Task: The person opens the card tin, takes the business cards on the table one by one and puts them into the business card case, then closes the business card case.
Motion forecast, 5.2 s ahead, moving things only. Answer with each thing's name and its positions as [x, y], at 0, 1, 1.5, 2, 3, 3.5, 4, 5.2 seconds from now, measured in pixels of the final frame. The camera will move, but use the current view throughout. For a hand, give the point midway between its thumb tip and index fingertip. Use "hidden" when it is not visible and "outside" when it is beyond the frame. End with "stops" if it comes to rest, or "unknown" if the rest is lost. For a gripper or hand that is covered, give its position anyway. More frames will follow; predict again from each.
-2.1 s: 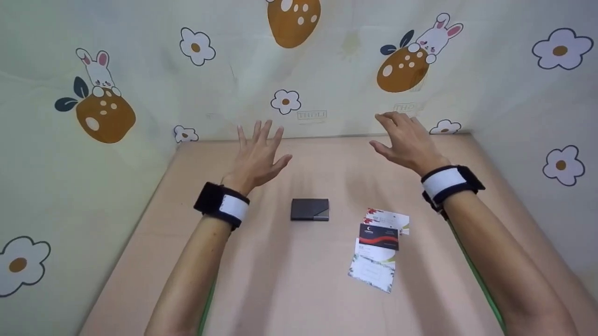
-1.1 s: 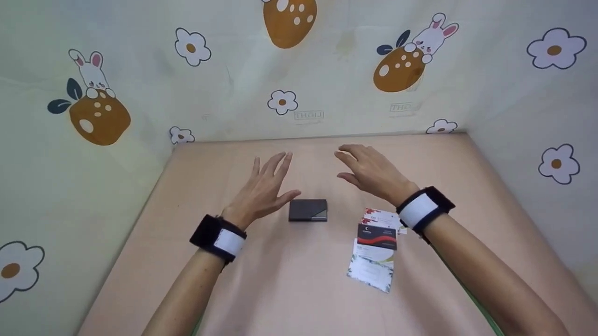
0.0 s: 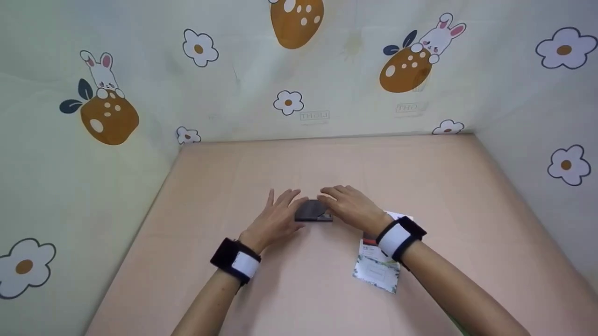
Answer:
left hand: [301, 215] [300, 219] [298, 218] [294, 217] [295, 208] [296, 204] [294, 202] [298, 206]
right hand: [319, 207] [315, 216] [313, 217] [317, 217] [317, 210] [315, 204] [313, 187] [318, 194]

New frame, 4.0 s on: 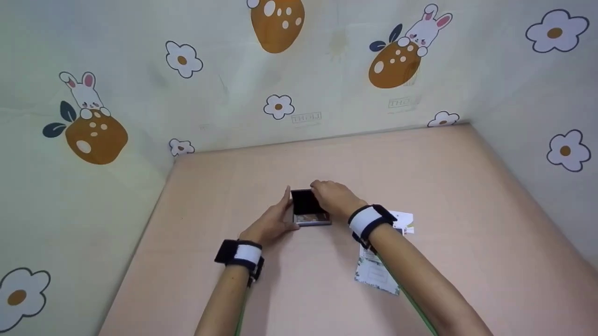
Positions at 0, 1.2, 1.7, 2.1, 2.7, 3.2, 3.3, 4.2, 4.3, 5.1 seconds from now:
right hand: [309, 191] [315, 198] [315, 202] [318, 206] [337, 219] [356, 230] [361, 233] [388, 240] stops

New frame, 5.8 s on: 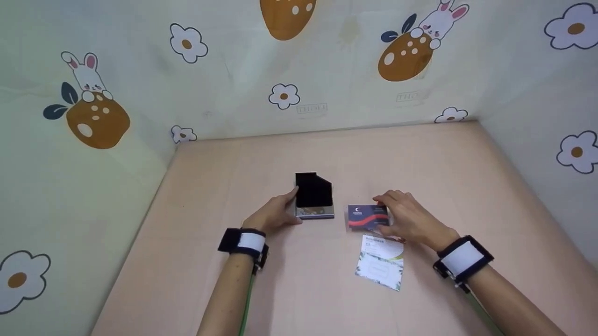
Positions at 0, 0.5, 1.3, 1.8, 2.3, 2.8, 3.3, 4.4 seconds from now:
dark business card with red wave: [368, 217] [351, 207] [326, 195] [315, 193] [314, 195] [313, 198] [312, 204] [312, 207]
right hand: [373, 218] [355, 208] [330, 196] [319, 193] [318, 196] [312, 198] [310, 206] [307, 215]

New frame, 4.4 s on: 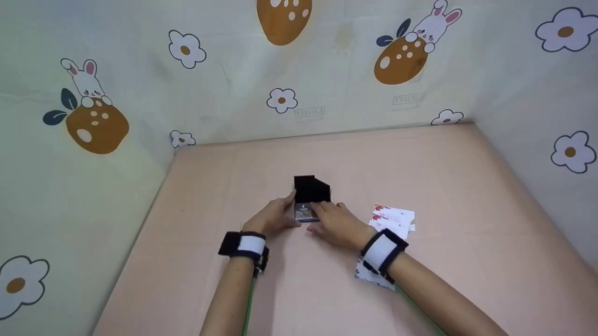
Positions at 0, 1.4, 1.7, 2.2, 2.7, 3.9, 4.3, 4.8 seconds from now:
white business card with leafy border: [373, 273] [373, 273] [373, 273] [378, 272] [378, 272] [371, 256] [362, 232] [347, 218]
right hand: [306, 217] [355, 253] [368, 263] [383, 274] [385, 275] [377, 255] [368, 232] [352, 219]

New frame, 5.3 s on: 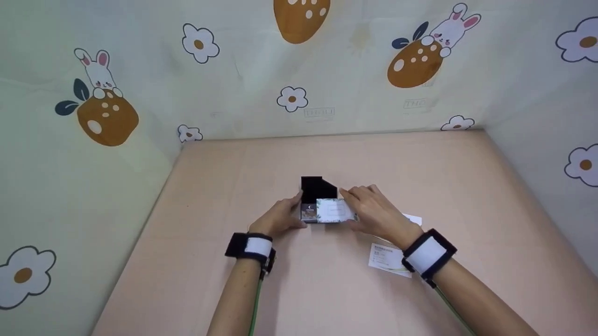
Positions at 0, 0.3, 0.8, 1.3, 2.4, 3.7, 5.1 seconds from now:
white business card with leafy border: [336, 211] [329, 205] [322, 200] [319, 200] [318, 206] stops
right hand: [340, 209] [333, 204] [327, 201] [323, 202] [311, 209] [328, 226] [394, 265]

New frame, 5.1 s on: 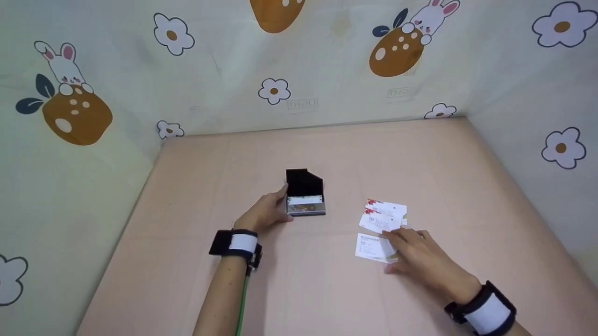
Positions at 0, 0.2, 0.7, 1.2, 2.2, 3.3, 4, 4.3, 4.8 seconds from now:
white business card with green curve: [377, 248] [377, 248] [379, 249] [376, 250] [371, 255] [369, 257] [351, 232] [342, 219] [326, 203]
right hand: [380, 255] [386, 255] [388, 253] [388, 254] [385, 257] [384, 261] [364, 236] [355, 224] [337, 205]

